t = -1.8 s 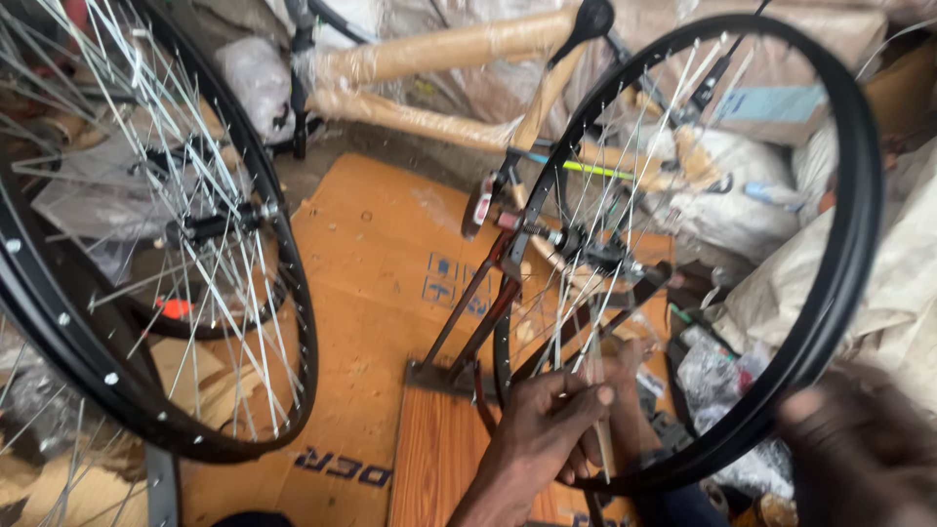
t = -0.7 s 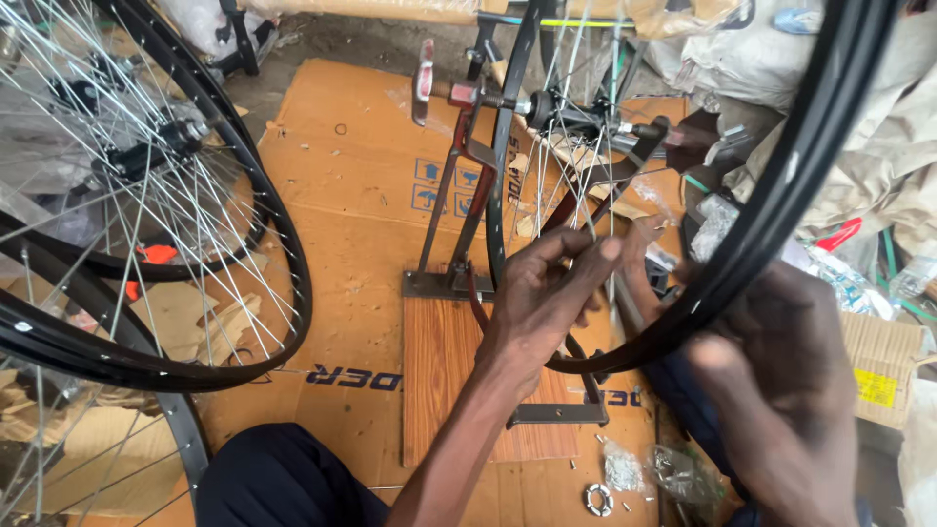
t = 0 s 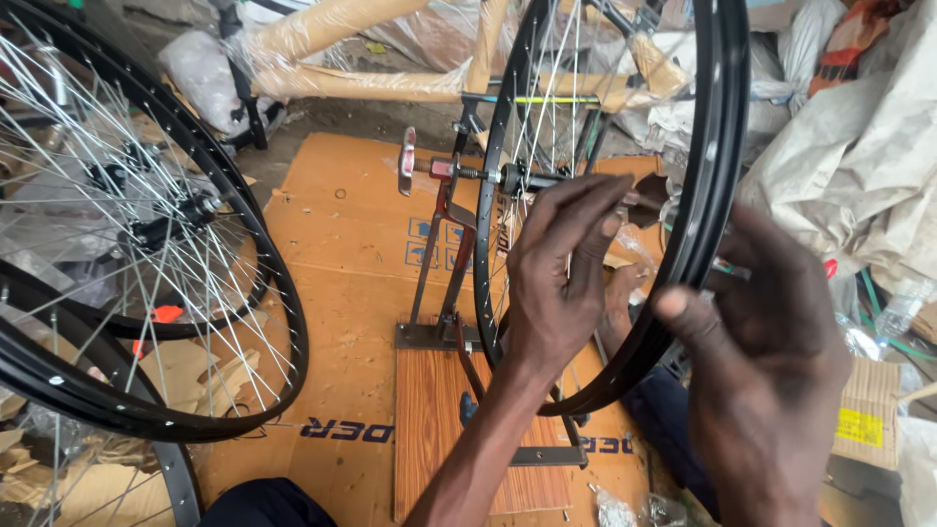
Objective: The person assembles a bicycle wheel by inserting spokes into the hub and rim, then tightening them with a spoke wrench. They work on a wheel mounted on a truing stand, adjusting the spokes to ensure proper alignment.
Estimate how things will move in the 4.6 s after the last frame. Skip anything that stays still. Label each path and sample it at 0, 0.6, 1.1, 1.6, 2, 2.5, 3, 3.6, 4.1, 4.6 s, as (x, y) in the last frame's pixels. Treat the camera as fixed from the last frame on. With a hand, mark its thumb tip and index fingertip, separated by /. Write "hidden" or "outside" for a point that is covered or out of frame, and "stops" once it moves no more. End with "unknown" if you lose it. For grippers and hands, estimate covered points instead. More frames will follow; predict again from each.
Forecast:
black-rimmed bicycle wheel: (600, 176) (587, 204) (592, 149) (594, 152) (597, 171) (595, 258) (607, 218) (624, 157) (623, 165) (613, 166)
small silver spoke nipple: hidden hidden hidden hidden hidden hidden hidden hidden (772, 234) (696, 209)
left hand: (620, 217)/(624, 177) (596, 175)/(607, 170) (636, 192)/(636, 164) (672, 212)/(637, 197) (667, 216)/(641, 209) (650, 238)/(658, 240) unknown
right hand: (661, 294)/(732, 204) (629, 282)/(730, 184) (660, 273)/(764, 144) (674, 250)/(776, 126) (674, 235)/(775, 116) unknown

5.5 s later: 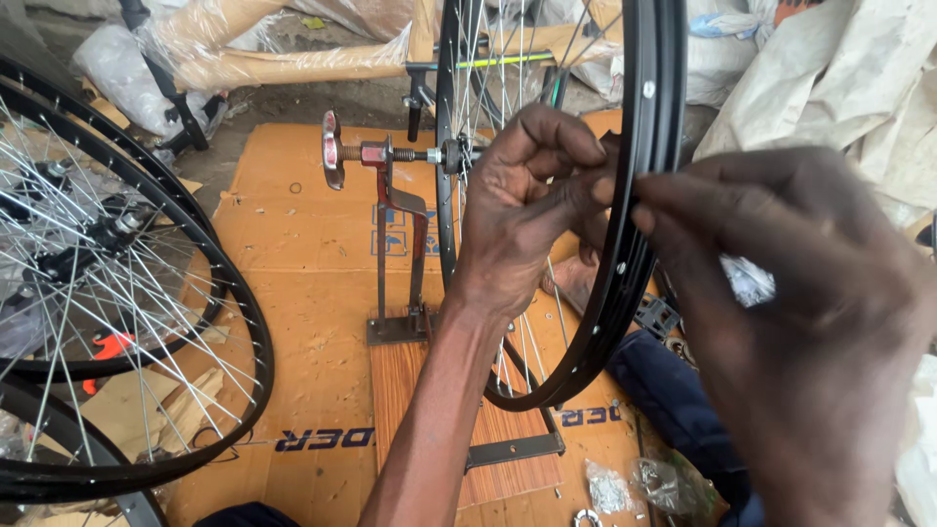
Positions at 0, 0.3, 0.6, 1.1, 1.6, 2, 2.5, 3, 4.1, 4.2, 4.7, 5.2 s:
black-rimmed bicycle wheel: (556, 154) (554, 148) (549, 156) (549, 157) (553, 164) (555, 147) (567, 148) (573, 149) (517, 261) (456, 268) (410, 307) (407, 295)
left hand: (609, 183)/(586, 161) (612, 187)/(609, 135) (623, 148)/(619, 117) (613, 166)/(600, 98) (609, 173)/(612, 209) (622, 181)/(639, 181) (626, 151)/(660, 190) (623, 153)/(641, 201) (613, 163)/(603, 145) (613, 169)/(598, 148) (577, 212)/(588, 177) (569, 209)/(579, 179)
right hand: (651, 218)/(655, 180) (652, 231)/(659, 182) (649, 228)/(659, 181) (651, 227)/(660, 178) (665, 215)/(671, 179) (661, 211)/(673, 182) (669, 207)/(684, 182) (666, 215)/(691, 171) (884, 390)/(882, 376) (912, 432)/(907, 419) (833, 518)/(819, 519) (743, 472)/(747, 480)

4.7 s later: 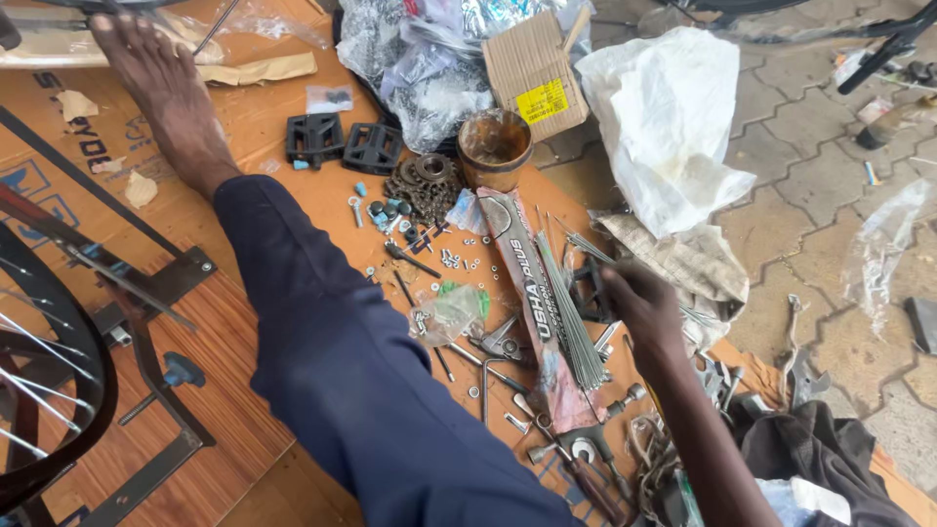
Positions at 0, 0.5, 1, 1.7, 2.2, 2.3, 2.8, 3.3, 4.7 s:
black-rimmed bicycle wheel: (44, 366) (51, 342) outside outside outside outside outside outside outside
silver wire spoke: hidden hidden (607, 207) (317, 406) (341, 417) (334, 407) (370, 334) (278, 308) outside
silver wire spoke: hidden hidden (602, 207) (334, 419) (318, 428) stops
left hand: (206, 85)/(165, 24) (210, 81)/(177, 31) (129, 15)/outside outside outside outside outside outside (41, 409)/(58, 377)
right hand: (611, 272)/(604, 276) (549, 261)/(558, 262) (581, 264)/(581, 272) (306, 404)/(309, 411) (324, 421)/(340, 408) (323, 423)/(338, 409) (377, 337)/(367, 347) (285, 317)/(277, 287) outside

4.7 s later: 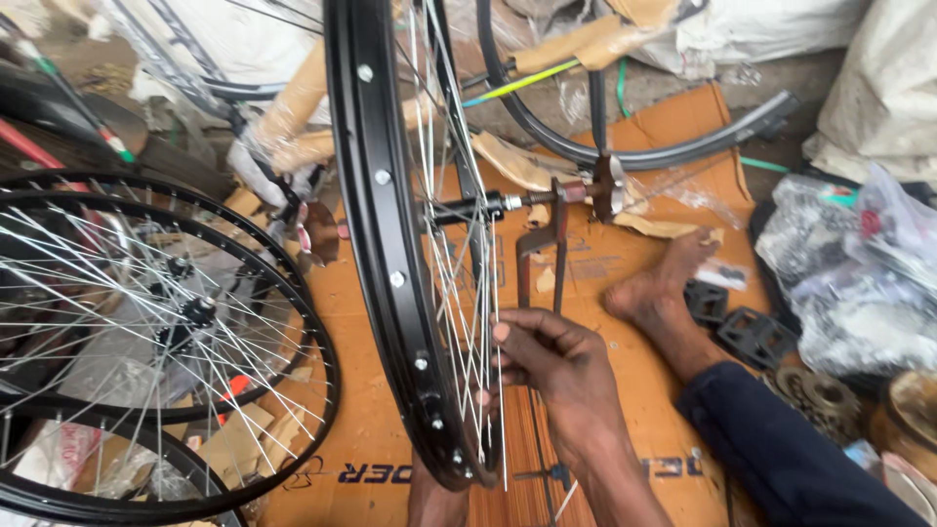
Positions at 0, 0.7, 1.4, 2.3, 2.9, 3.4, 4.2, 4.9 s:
black-rimmed bicycle wheel: (425, 212) (433, 222) (430, 220) (438, 223) (441, 241) (441, 242) (456, 233) (478, 241)
silver wire spoke: (499, 348) (499, 349) (507, 350) (502, 344) (502, 336) (494, 338) (609, 408) (570, 467)
left hand: (450, 408)/(461, 392) (438, 418)/(452, 410) (456, 396)/(467, 390) (465, 409)/(473, 410) (489, 426)/(489, 419) (471, 404)/(491, 408) (424, 322)/(444, 315) (463, 291)/(474, 312)
right hand: (501, 335)/(492, 327) (505, 332)/(495, 327) (510, 341)/(500, 336) (504, 326)/(496, 319) (508, 315)/(501, 308) (502, 315)/(495, 307) (610, 437)/(603, 410) (544, 503)/(550, 482)

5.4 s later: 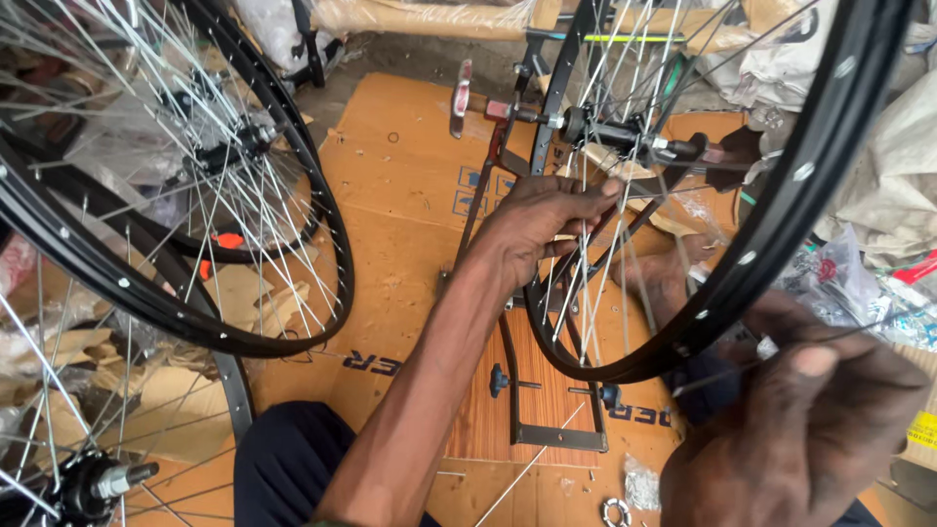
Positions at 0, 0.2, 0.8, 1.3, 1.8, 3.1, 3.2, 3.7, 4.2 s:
silver wire spoke: (798, 348) (781, 337) (737, 307) (734, 305) (731, 303) (736, 289) (732, 295) (756, 278) hidden
silver wire spoke: hidden hidden hidden hidden hidden hidden hidden (462, 160) (477, 134)
left hand: (616, 192)/(593, 216) (618, 189)/(597, 216) (609, 198)/(590, 222) (546, 193)/(532, 184) (560, 110)/(577, 109) (579, 117)/(589, 122) (561, 82)/(578, 90) (547, 129)/(559, 127) (539, 142)/(571, 121)
right hand: (806, 360)/(811, 355) (802, 337)/(817, 316) (705, 337)/(728, 354) (692, 340)/(718, 343) (703, 335)/(720, 341) (704, 319)/(723, 321) (706, 321)/(726, 322) (731, 313)/(748, 312) (730, 190)/(715, 176)

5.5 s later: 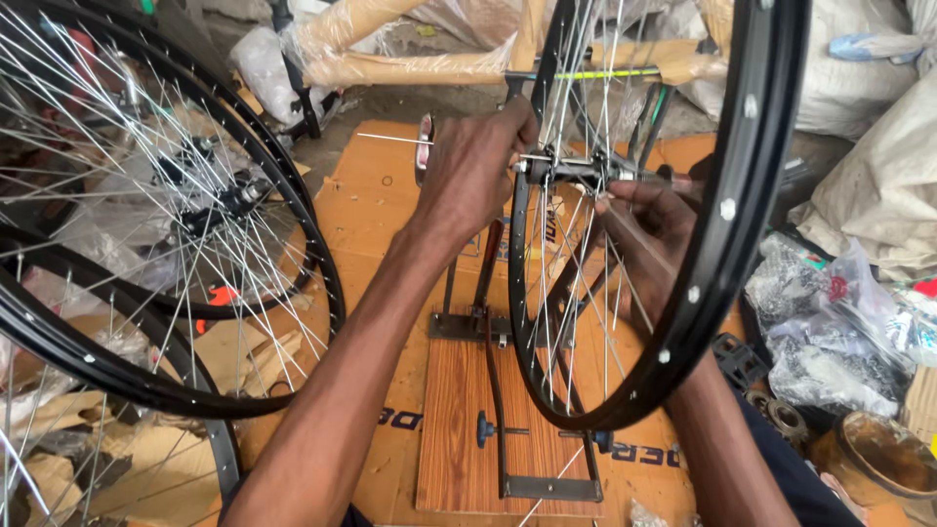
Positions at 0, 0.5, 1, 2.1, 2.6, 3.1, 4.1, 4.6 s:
black-rimmed bicycle wheel: (622, 176) (623, 156) (624, 158) (632, 159) (630, 158) (595, 242) stops
silver wire spoke: (447, 146) (471, 103) (456, 125) (521, 134) (718, 163) (678, 474) (371, 320) (390, 332)
left hand: (483, 154)/(525, 136) (488, 132)/(531, 127) (500, 141)/(529, 125) (529, 125)/(554, 112) (542, 134)/(549, 127) (514, 375)/(508, 388) (381, 335)/(380, 324) (385, 343)/(389, 333)
right hand: (601, 197)/(614, 185) (592, 218)/(604, 198) (602, 212)/(610, 202) (630, 168)/(630, 152) (808, 231)/(804, 219) (846, 493)/(844, 473) (416, 376)/(420, 368) (400, 349)/(400, 339)

